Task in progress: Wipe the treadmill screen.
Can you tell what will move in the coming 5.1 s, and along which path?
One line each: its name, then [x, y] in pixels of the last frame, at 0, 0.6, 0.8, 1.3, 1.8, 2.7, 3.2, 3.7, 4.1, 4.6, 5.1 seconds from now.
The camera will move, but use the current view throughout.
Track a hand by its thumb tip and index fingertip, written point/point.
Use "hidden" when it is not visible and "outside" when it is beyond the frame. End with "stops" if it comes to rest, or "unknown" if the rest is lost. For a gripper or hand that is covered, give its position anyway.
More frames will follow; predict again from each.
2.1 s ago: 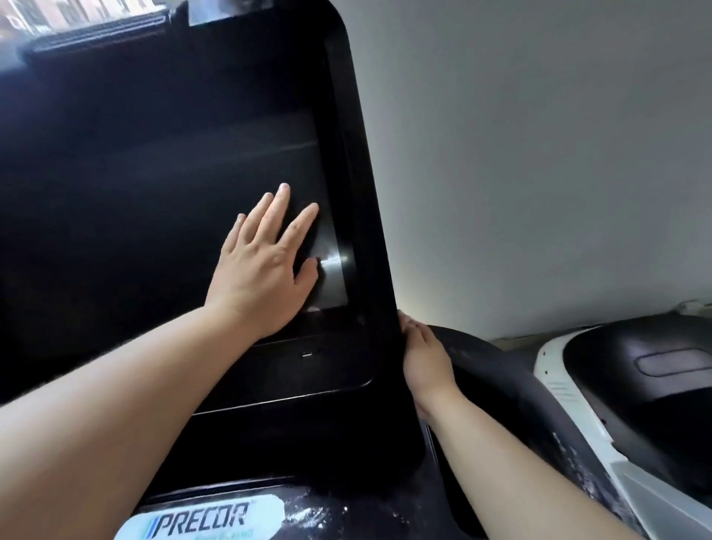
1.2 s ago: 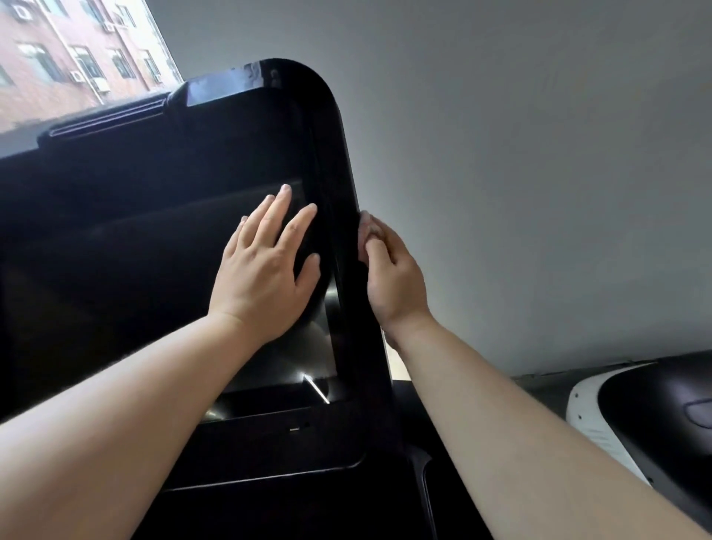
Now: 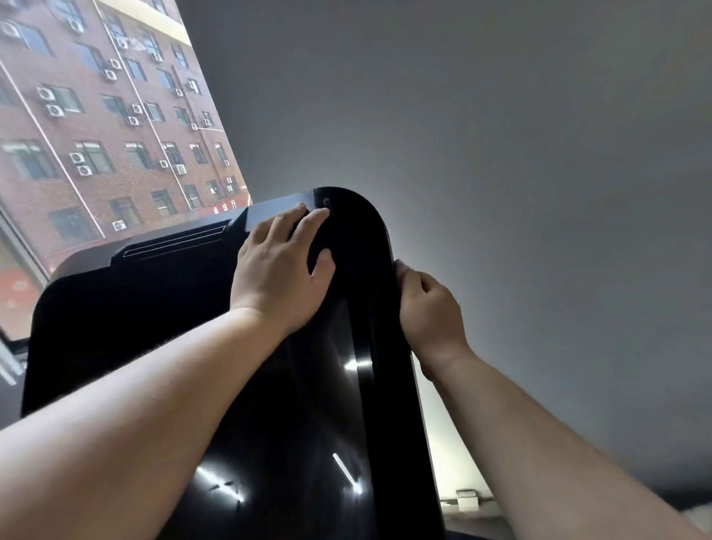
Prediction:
small pink patterned cloth: [399, 268] [407, 259] [332, 183] [406, 288] [414, 304] [366, 200] [253, 207] [206, 217] [222, 211] [242, 205] [91, 259]
left hand: [326, 252]/[319, 209] [309, 240]/[316, 210] [308, 242]/[314, 211] [308, 238]/[314, 211] [304, 241]/[315, 210] [296, 198]/[303, 179] [284, 185]/[272, 209] [256, 216]/[229, 237] [286, 192]/[269, 216] [252, 200]/[243, 215] [119, 239]/[94, 257]
right hand: [404, 264]/[387, 283] [385, 209]/[388, 241] [340, 172]/[345, 195] [388, 243]/[395, 284] [394, 261]/[402, 291] [361, 160]/[349, 183] [365, 166]/[354, 166] [353, 180]/[344, 191] [351, 181]/[346, 196] [317, 170]/[331, 170] [161, 236]/[169, 219]

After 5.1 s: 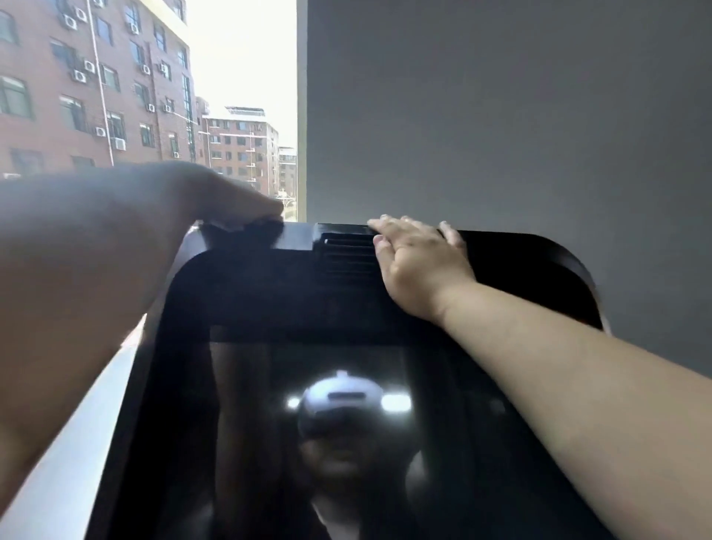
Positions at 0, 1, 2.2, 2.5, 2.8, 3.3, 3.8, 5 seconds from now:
small pink patterned cloth: [247, 230] [202, 237] [141, 339] [161, 296] [134, 338] [149, 358] [121, 441] outside
left hand: [282, 217]/[258, 230] [218, 209]/[210, 238] [138, 334]/[146, 310] [143, 290]/[171, 275] [127, 339]/[150, 323] [131, 363]/[161, 368] [111, 439]/[137, 445] outside/[94, 538]
right hand: [380, 234]/[370, 216] [365, 241]/[369, 219] [195, 255]/[218, 224] [167, 275]/[229, 221] [165, 278]/[225, 221] [141, 363]/[148, 298] [120, 421]/[133, 358] outside/[114, 511]

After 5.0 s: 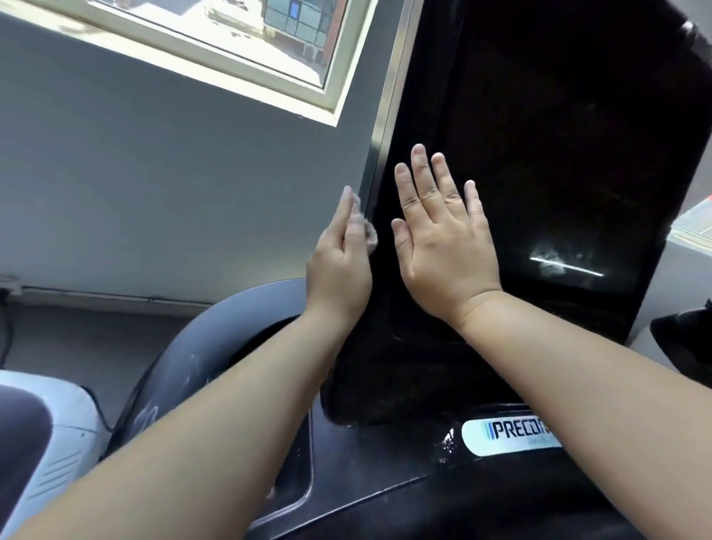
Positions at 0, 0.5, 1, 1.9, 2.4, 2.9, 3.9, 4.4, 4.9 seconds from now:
small pink patterned cloth: [366, 232] [340, 323] [343, 265] [312, 309] [318, 401] [317, 367] [311, 447] [366, 427] [610, 468]
left hand: [353, 216]/[357, 190] [335, 319]/[334, 296] [336, 259]/[355, 263] [318, 313]/[300, 299] [326, 419]/[321, 368] [320, 402]/[326, 392] [318, 470]/[319, 418] [317, 408]/[359, 402] [510, 495]/[520, 496]
right hand: [400, 219]/[407, 165] [393, 241]/[398, 186] [372, 253]/[389, 193] [367, 259]/[382, 199] [375, 287]/[379, 231] [398, 377]/[389, 326] [390, 426]/[371, 394] [384, 445]/[360, 417] [618, 445]/[596, 449]

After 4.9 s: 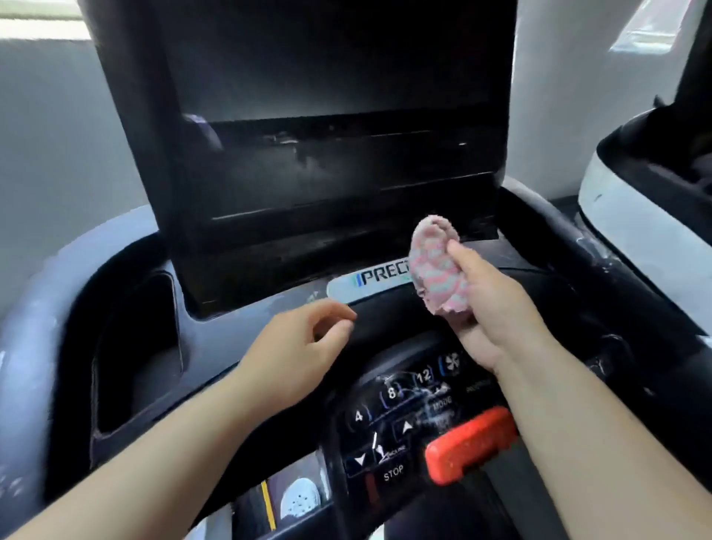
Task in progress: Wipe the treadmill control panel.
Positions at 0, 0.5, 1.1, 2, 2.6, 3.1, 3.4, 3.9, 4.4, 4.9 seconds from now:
small pink patterned cloth: [437, 267] [520, 328] [411, 374] [419, 372] [378, 442] [382, 483] [462, 480] [699, 461] outside [650, 427]
left hand: [348, 321]/[359, 320] [329, 360]/[361, 365] [333, 373]/[363, 368] [335, 380]/[360, 371] [390, 432]/[416, 424] [370, 430]/[392, 425] [403, 416]/[418, 403] [702, 465]/outside outside/[643, 287] [662, 357]/[687, 356]
right hand: [442, 244]/[422, 255] [534, 346]/[521, 306] [437, 405]/[419, 349] [431, 410]/[427, 344] [384, 436]/[364, 409] [448, 493]/[391, 443] [579, 488]/[586, 475] outside/[673, 427] outside [625, 339]/[572, 340]

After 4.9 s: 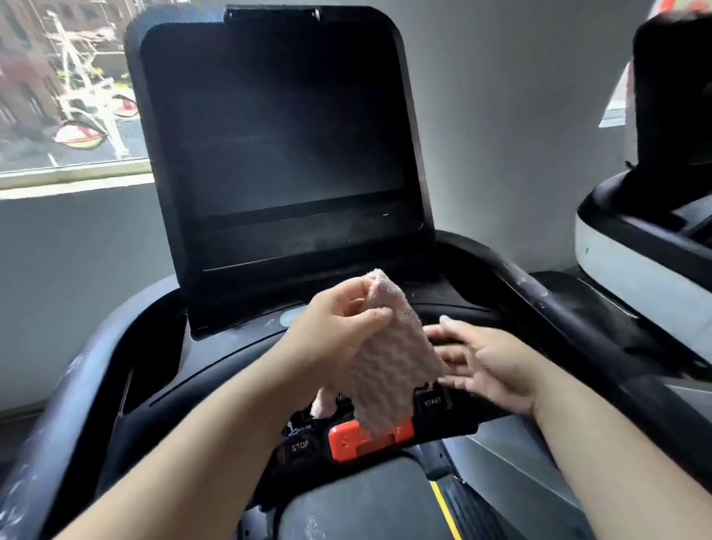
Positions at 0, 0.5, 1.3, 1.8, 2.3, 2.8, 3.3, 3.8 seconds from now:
small pink patterned cloth: [384, 356] [384, 389] [260, 405] [270, 404] [274, 391] [251, 458] [374, 432] [458, 373]
left hand: [390, 313]/[400, 310] [366, 330]/[360, 340] [302, 415]/[300, 384] [296, 417]/[291, 379] [265, 396]/[244, 363] [277, 456]/[243, 439] [374, 439]/[367, 415] [341, 367]/[359, 333]
right hand: [430, 323]/[416, 334] [394, 407]/[391, 379] [390, 374]/[381, 343] [387, 375]/[380, 336] [383, 377]/[377, 334] [401, 382]/[379, 334] [423, 380]/[408, 382] [457, 384]/[453, 359]

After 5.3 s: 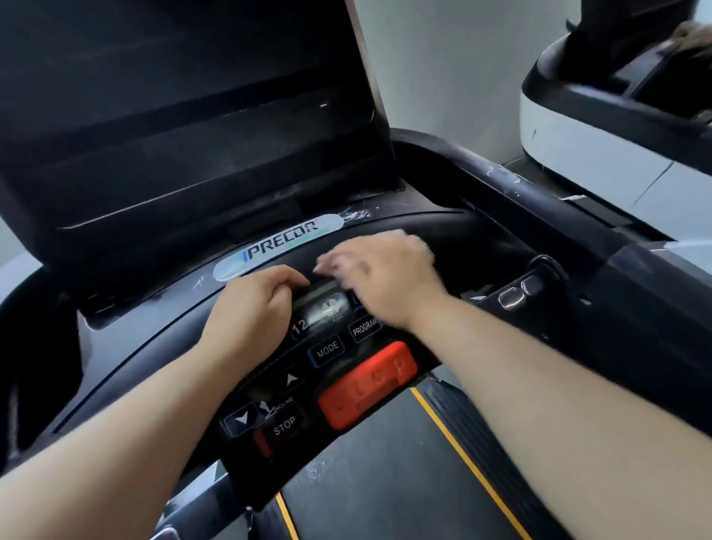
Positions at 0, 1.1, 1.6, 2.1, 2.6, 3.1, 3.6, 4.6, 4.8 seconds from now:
small pink patterned cloth: [373, 254] [428, 384] [410, 396] [369, 414] [357, 362] [408, 366] [456, 298] [430, 279] [436, 292]
left hand: [279, 286]/[310, 286] [301, 319]/[322, 291] [269, 355]/[292, 319] [269, 356]/[293, 317] [259, 355]/[292, 320] [303, 329]/[332, 308] [420, 320]/[385, 271] [443, 316]/[383, 270] [448, 316]/[380, 274]
right hand: [343, 251]/[333, 250] [437, 383]/[419, 383] [405, 389]/[411, 386] [361, 400]/[352, 387] [358, 404]/[381, 359] [424, 402]/[445, 341] [482, 316]/[451, 300] [438, 276]/[427, 276] [451, 298]/[450, 311]

